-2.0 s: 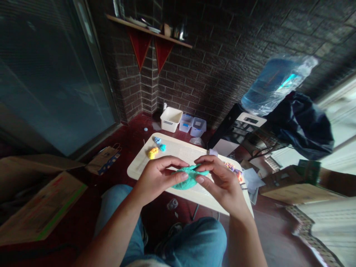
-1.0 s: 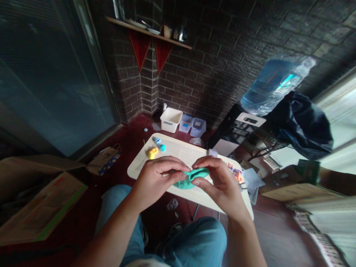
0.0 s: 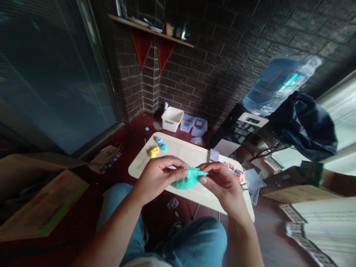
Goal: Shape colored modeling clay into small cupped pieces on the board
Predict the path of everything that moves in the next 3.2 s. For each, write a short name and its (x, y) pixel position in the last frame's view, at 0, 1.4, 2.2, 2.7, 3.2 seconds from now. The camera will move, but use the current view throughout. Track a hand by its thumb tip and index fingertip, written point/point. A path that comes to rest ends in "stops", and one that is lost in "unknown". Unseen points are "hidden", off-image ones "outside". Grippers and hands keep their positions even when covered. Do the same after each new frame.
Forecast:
teal green modeling clay: (189, 178) (185, 174) (189, 177) (206, 178) (208, 183)
left hand: (190, 172)/(190, 168) (194, 174)/(195, 172) (197, 179)/(198, 163) (193, 171)/(197, 170) (201, 176)/(199, 177)
right hand: (201, 180)/(204, 173) (200, 181)/(199, 180) (200, 178)/(200, 172) (225, 179)/(222, 177) (227, 184)/(223, 183)

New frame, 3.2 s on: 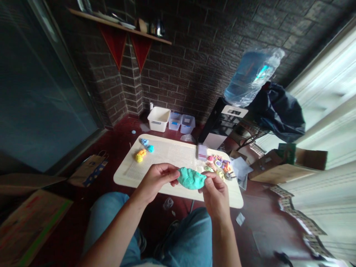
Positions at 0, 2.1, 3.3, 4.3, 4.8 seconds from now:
teal green modeling clay: (191, 179) (228, 187) stops
yellow modeling clay: (139, 158) (141, 156) (161, 177) (200, 185) (180, 185)
left hand: (182, 173)/(180, 174) (145, 154)/(142, 151) (167, 157)/(163, 177) (174, 170)/(180, 170) (173, 162)/(178, 183)

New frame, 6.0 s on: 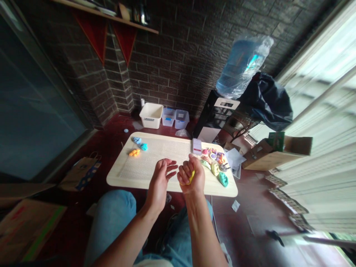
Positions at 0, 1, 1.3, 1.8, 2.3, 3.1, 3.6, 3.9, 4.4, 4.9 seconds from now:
yellow modeling clay: (191, 176) (161, 181) (168, 173) (183, 181) (171, 184) (169, 170) (184, 181) (186, 184) (171, 183) (157, 184)
left hand: (167, 161)/(170, 164) (163, 153)/(163, 175) (166, 154)/(172, 165) (166, 163)/(174, 158) (167, 167)/(166, 156) (163, 157)/(172, 165) (163, 163)/(171, 159) (165, 164)/(175, 164) (170, 168)/(178, 170) (160, 160)/(159, 177)
right hand: (191, 153)/(193, 171) (196, 165)/(186, 166) (179, 171)/(172, 161) (199, 157)/(188, 175) (183, 163)/(175, 158) (172, 172)/(166, 162) (198, 157)/(185, 176) (194, 157)/(187, 180) (206, 168)/(195, 162) (203, 170)/(191, 170)

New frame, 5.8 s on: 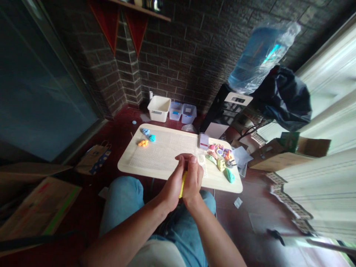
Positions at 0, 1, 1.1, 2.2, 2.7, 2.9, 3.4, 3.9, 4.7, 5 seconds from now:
yellow modeling clay: (182, 185) (175, 184) (175, 181) (164, 167) (179, 167) (179, 166) (178, 169) (177, 178) (172, 189) (174, 187)
left hand: (183, 157)/(194, 157) (178, 155)/(189, 156) (179, 154)/(190, 155) (149, 144)/(168, 135) (176, 165)/(177, 161) (176, 163)/(176, 163) (176, 164)/(177, 160) (166, 151)/(180, 153) (174, 153)/(186, 155) (174, 152)/(185, 156)
right hand: (193, 157)/(175, 158) (184, 151)/(168, 160) (187, 150)/(169, 158) (171, 167)/(171, 158) (177, 166)/(178, 167) (181, 166)/(179, 161) (180, 169)/(177, 165) (178, 172)/(174, 173) (177, 152)/(160, 149) (180, 149)/(162, 149)

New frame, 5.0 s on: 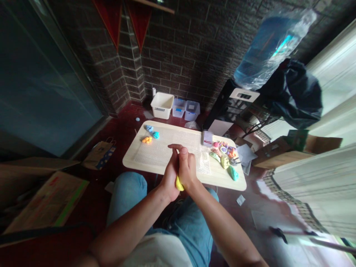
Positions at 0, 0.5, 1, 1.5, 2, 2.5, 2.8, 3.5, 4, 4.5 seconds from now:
yellow modeling clay: (179, 184) (177, 186) (170, 170) (182, 169) (182, 179) (183, 178) (182, 180) (181, 172) (179, 171) (178, 166)
left hand: (179, 149)/(190, 153) (173, 148)/(193, 155) (158, 146)/(176, 137) (178, 162)/(179, 153) (179, 168)/(181, 165) (181, 168)/(183, 164) (181, 166)/(184, 167) (177, 161)/(182, 160) (177, 161)/(177, 161) (174, 160)/(175, 158)
right hand: (186, 146)/(167, 146) (179, 148)/(170, 158) (192, 151)/(185, 147) (184, 165)/(181, 161) (185, 171)/(180, 169) (186, 173)/(186, 170) (186, 172)/(184, 171) (181, 167)/(180, 164) stops

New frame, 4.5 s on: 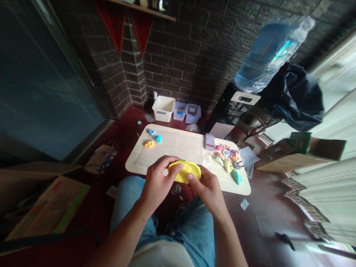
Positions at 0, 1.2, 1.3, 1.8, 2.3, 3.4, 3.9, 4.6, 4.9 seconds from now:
yellow modeling clay: (184, 171) (184, 177) (184, 179) (184, 178) (185, 173) (184, 174) (186, 179) (189, 179) (189, 175)
left hand: (180, 166)/(181, 164) (185, 167)/(188, 163) (186, 169)/(189, 164) (183, 167)/(187, 166) (182, 168)/(186, 159) (181, 172)/(182, 161) (184, 173)/(187, 166) (187, 170)/(190, 170) (185, 167)/(187, 165)
right hand: (188, 172)/(185, 172) (192, 171)/(192, 169) (192, 171)/(191, 171) (188, 171)/(187, 174) (189, 170)/(188, 162) (186, 172)/(187, 176) (187, 174)/(186, 177) (193, 170)/(188, 169) (190, 170)/(188, 166)

